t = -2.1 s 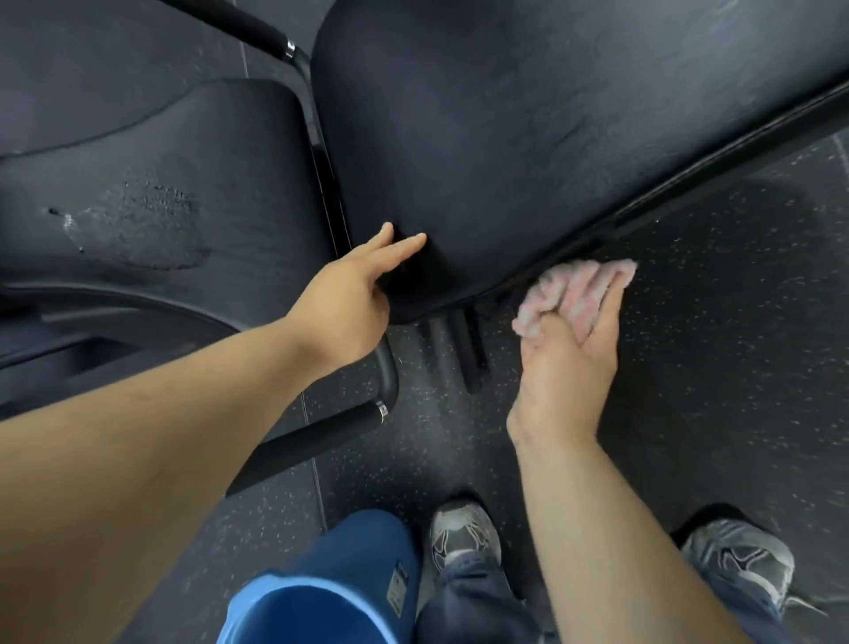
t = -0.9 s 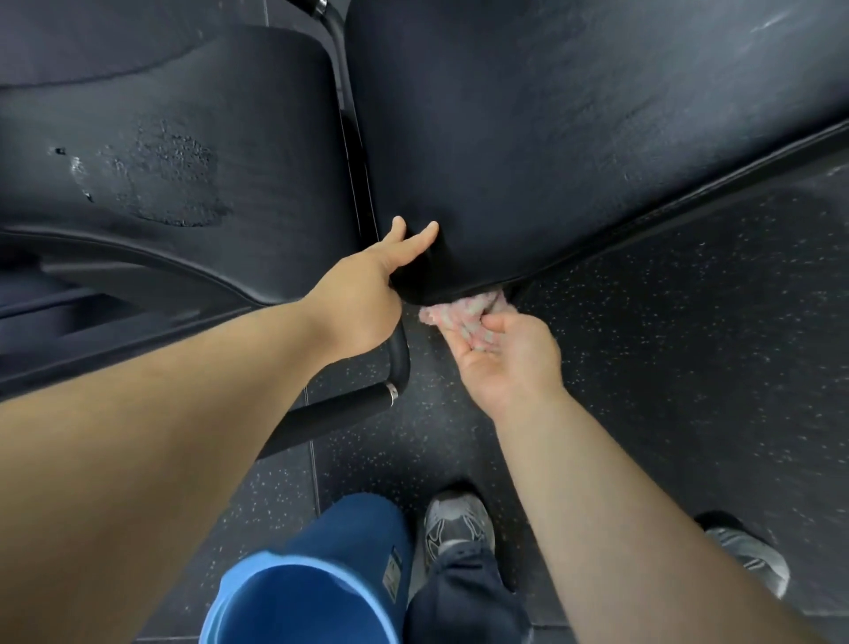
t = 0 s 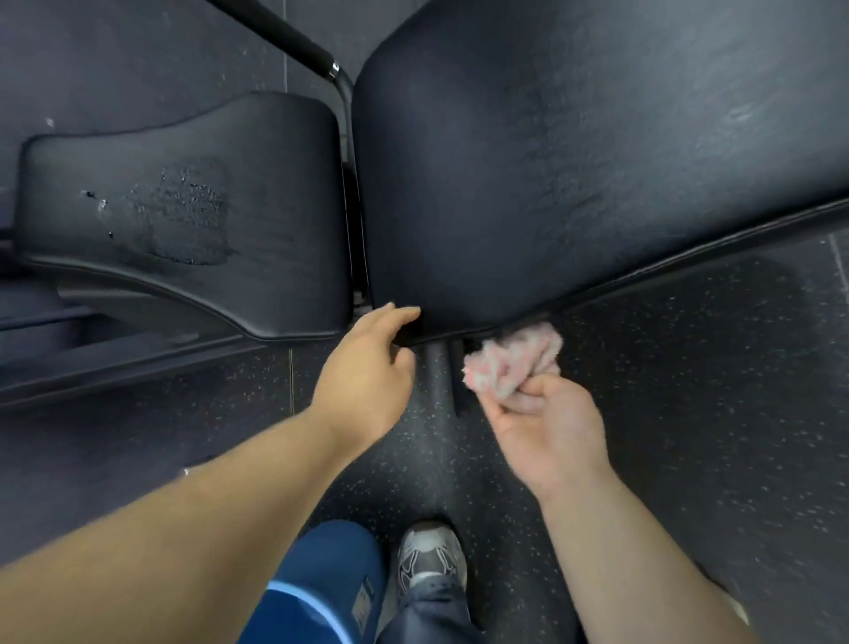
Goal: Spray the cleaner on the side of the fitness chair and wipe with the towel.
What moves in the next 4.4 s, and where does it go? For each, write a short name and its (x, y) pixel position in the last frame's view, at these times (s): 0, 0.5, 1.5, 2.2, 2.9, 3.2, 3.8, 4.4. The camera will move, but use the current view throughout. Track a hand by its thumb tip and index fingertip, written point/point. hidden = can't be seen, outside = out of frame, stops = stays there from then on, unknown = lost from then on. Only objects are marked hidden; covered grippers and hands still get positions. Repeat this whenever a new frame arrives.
pink and white towel: (512, 363) (442, 429) (340, 309) (291, 231) (291, 184) (271, 219) (285, 301) (295, 339)
small clear spray bottle with white nozzle: hidden (527, 469) (488, 303) (385, 137) (351, 121) (366, 176) (378, 282) (351, 267)
left hand: (399, 344)/(419, 297) (456, 442)/(453, 421) (356, 302)/(375, 277) (313, 226)/(304, 247) (311, 181)/(310, 155) (286, 216)/(288, 197) (285, 294)/(285, 299) (296, 342)/(282, 350)
right hand: (511, 357)/(507, 347) (544, 474)/(557, 432) (477, 217)/(451, 229) (371, 159)/(336, 123) (372, 113)/(337, 115) (374, 170)/(331, 178) (382, 269)/(330, 286) (348, 288)/(304, 280)

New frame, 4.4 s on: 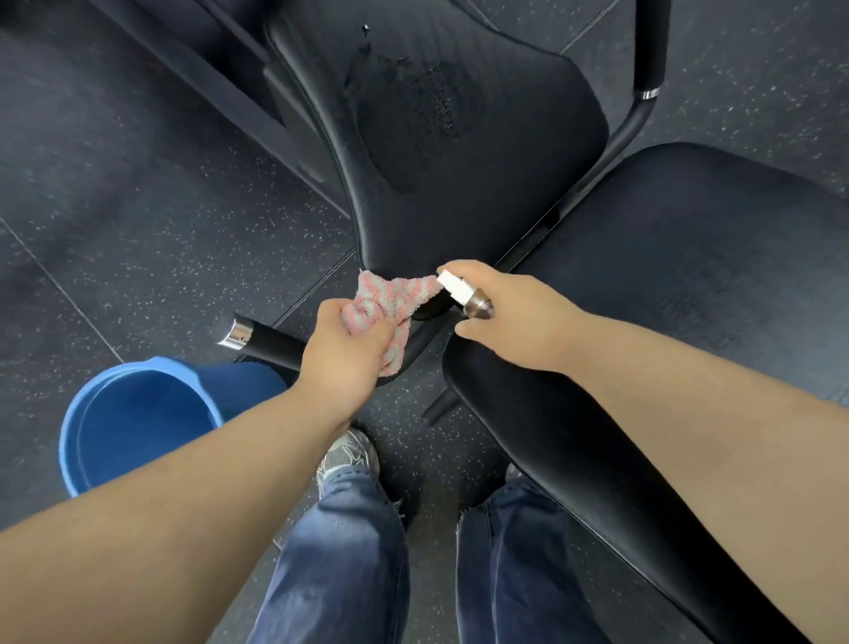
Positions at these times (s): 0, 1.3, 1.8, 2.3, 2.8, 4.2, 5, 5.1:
pink and white towel: (387, 312) (618, 154) (646, 145) (655, 163) (586, 224) (616, 176) (584, 158) (597, 174)
small clear spray bottle with white nozzle: (478, 304) (692, 145) (711, 153) (708, 147) (671, 177) (660, 166) (623, 191) (629, 188)
left hand: (387, 317)/(371, 307) (593, 158)/(596, 161) (624, 175)/(616, 159) (611, 156)/(626, 149) (548, 237)/(553, 222) (606, 177)/(608, 168) (552, 154)/(560, 143) (572, 186)/(587, 178)
right hand: (459, 318)/(438, 271) (706, 153)/(716, 139) (729, 142)/(730, 140) (703, 156)/(725, 146) (677, 188)/(692, 177) (657, 153)/(671, 165) (622, 190)/(638, 188) (622, 188)/(638, 182)

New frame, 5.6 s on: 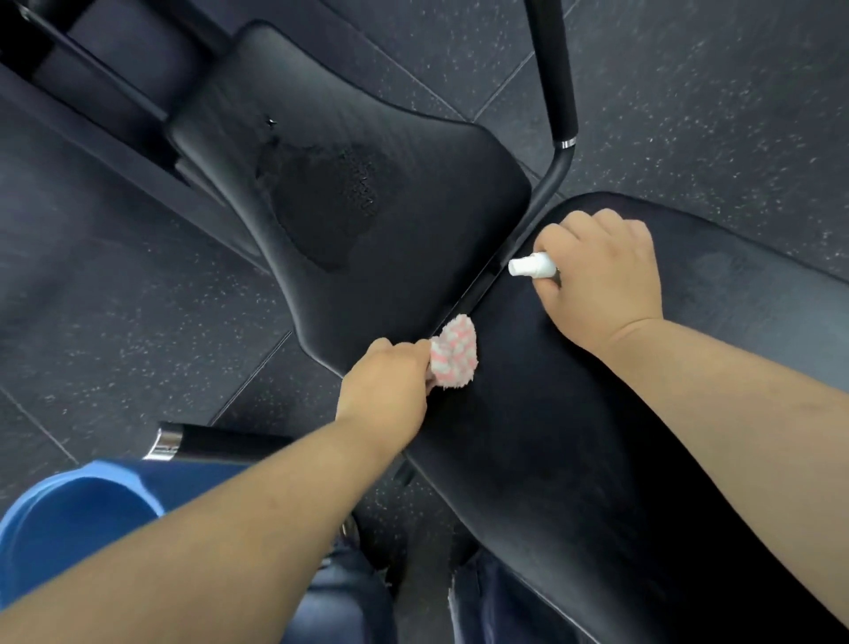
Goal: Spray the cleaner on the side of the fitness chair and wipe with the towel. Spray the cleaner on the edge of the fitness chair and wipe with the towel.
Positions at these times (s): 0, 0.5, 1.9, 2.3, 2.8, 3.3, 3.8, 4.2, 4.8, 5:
pink and white towel: (454, 353) (485, 309) (460, 335) (394, 467) (461, 347) (456, 355) (564, 326) (726, 538) hidden hidden
small clear spray bottle with white nozzle: (545, 267) (521, 280) (497, 293) (509, 289) (521, 280) (529, 284) (716, 310) (829, 561) hidden hidden
left hand: (418, 367)/(417, 369) (468, 345)/(466, 317) (453, 355)/(460, 334) (397, 438)/(385, 449) (446, 371)/(468, 356) (465, 392)/(454, 367) (536, 363)/(553, 344) (700, 557)/(731, 548) unknown
right hand: (546, 263)/(555, 262) (525, 276)/(532, 276) (495, 285)/(509, 288) (506, 287)/(516, 286) (510, 276)/(522, 275) (514, 286)/(526, 277) (704, 323)/(713, 248) (835, 588)/(838, 499) unknown

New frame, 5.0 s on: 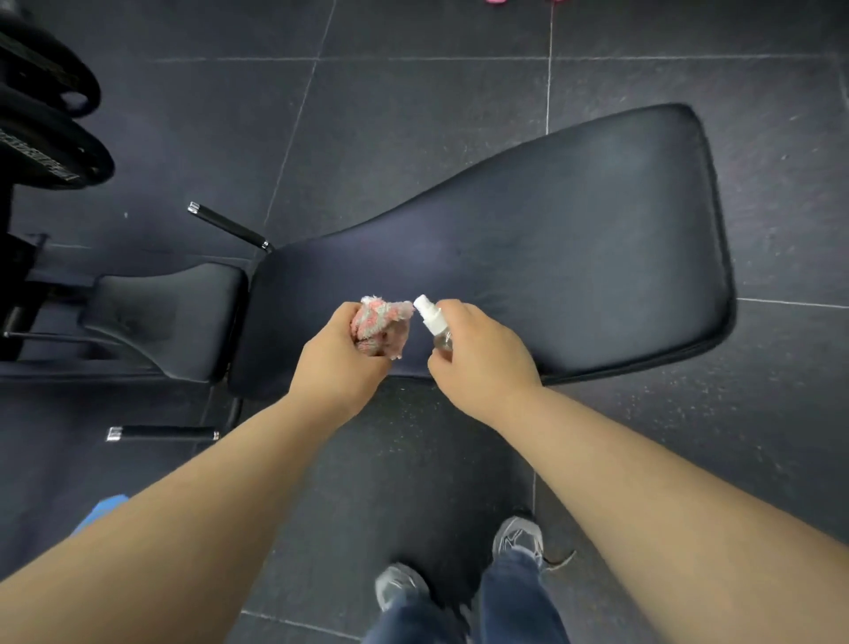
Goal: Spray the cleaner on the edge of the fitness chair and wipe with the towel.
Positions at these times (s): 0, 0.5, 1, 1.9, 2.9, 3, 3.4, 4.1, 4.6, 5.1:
pink and white towel: (381, 324) (570, 326) (730, 309) (835, 394) (837, 227) (836, 217) (719, 142) (667, 123) (740, 228) (823, 182)
small clear spray bottle with white nozzle: (440, 332) (670, 313) outside (800, 246) (721, 108) (714, 96) (688, 52) (631, 83) (770, 130) outside
left hand: (386, 348)/(382, 317) (583, 362)/(575, 318) (773, 330)/(716, 305) outside/(832, 386) (829, 203)/(818, 227) (833, 195)/(818, 222) (767, 150)/(724, 141) (686, 127)/(677, 95) (774, 224)/(744, 214) (840, 223)/(844, 188)
right hand: (437, 343)/(431, 304) (632, 321)/(630, 291) outside (784, 265)/(833, 241) (769, 128)/(816, 111) (769, 123)/(820, 100) (691, 54)/(699, 83) (627, 98)/(626, 103) (787, 135)/(760, 150) (825, 181)/(794, 236)

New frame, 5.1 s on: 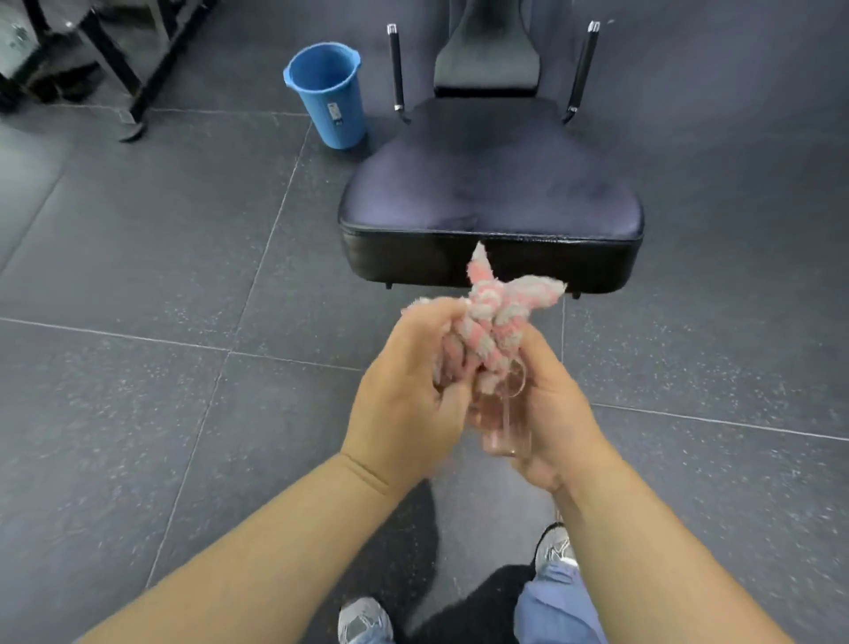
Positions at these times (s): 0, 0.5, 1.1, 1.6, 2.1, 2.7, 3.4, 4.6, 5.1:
pink and white towel: (491, 319) (551, 241) (503, 303) (551, 248) (631, 259) (613, 268) (335, 234) (326, 201) (376, 208)
small clear spray bottle with white nozzle: (503, 405) (582, 282) (492, 391) (666, 197) (633, 169) (627, 167) (430, 140) (407, 168) (463, 145)
left hand: (458, 371)/(462, 299) (361, 221)/(389, 196) (482, 347)/(518, 267) (545, 250)/(574, 238) (611, 277)/(631, 281) (570, 298)/(594, 289) (355, 273)/(350, 246) (338, 218)/(354, 238) (368, 225)/(380, 199)
right hand: (491, 318)/(446, 325) (533, 251)/(574, 241) (458, 308)/(470, 271) (624, 169)/(634, 187) (608, 176)/(607, 176) (610, 178)/(605, 178) (420, 144)/(431, 151) (395, 164)/(421, 171) (466, 146)/(478, 154)

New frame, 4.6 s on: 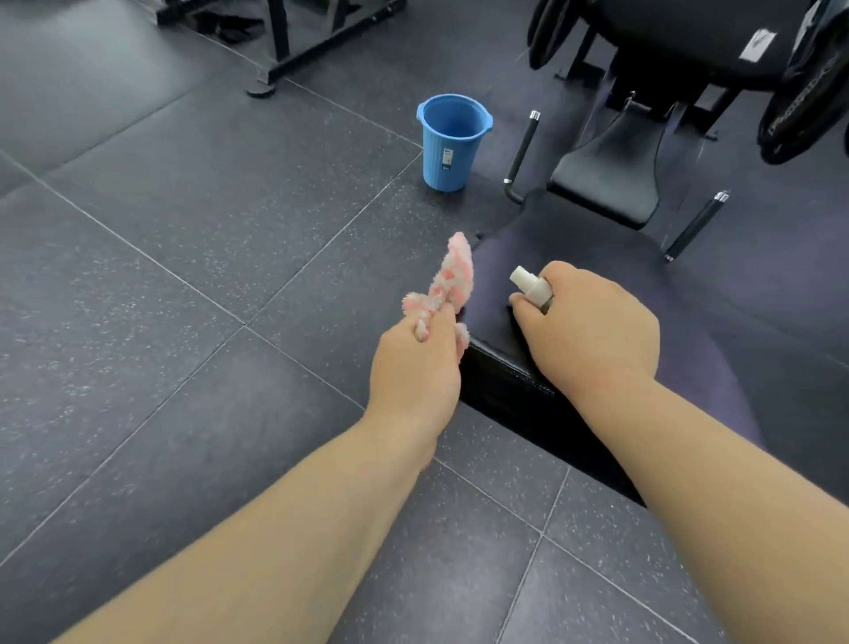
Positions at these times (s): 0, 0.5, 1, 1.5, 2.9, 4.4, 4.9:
pink and white towel: (444, 292) (497, 330) (616, 418) (726, 492) (789, 443) (724, 439) (731, 370)
small clear spray bottle with white nozzle: (537, 291) (606, 296) (787, 430) (765, 431) (783, 440) (738, 375) (727, 315)
left hand: (446, 310)/(458, 347) (482, 345)/(505, 322) (571, 431)/(632, 457) (690, 507)/(690, 503) (829, 481)/(788, 483) (760, 465)/(743, 463) (762, 390)/(753, 391)
right hand: (527, 281)/(550, 301) (609, 298)/(619, 312) (716, 385)/(754, 396) (744, 382)/(742, 372) (767, 376)/(758, 439) (722, 380)/(754, 384) (709, 319)/(744, 324)

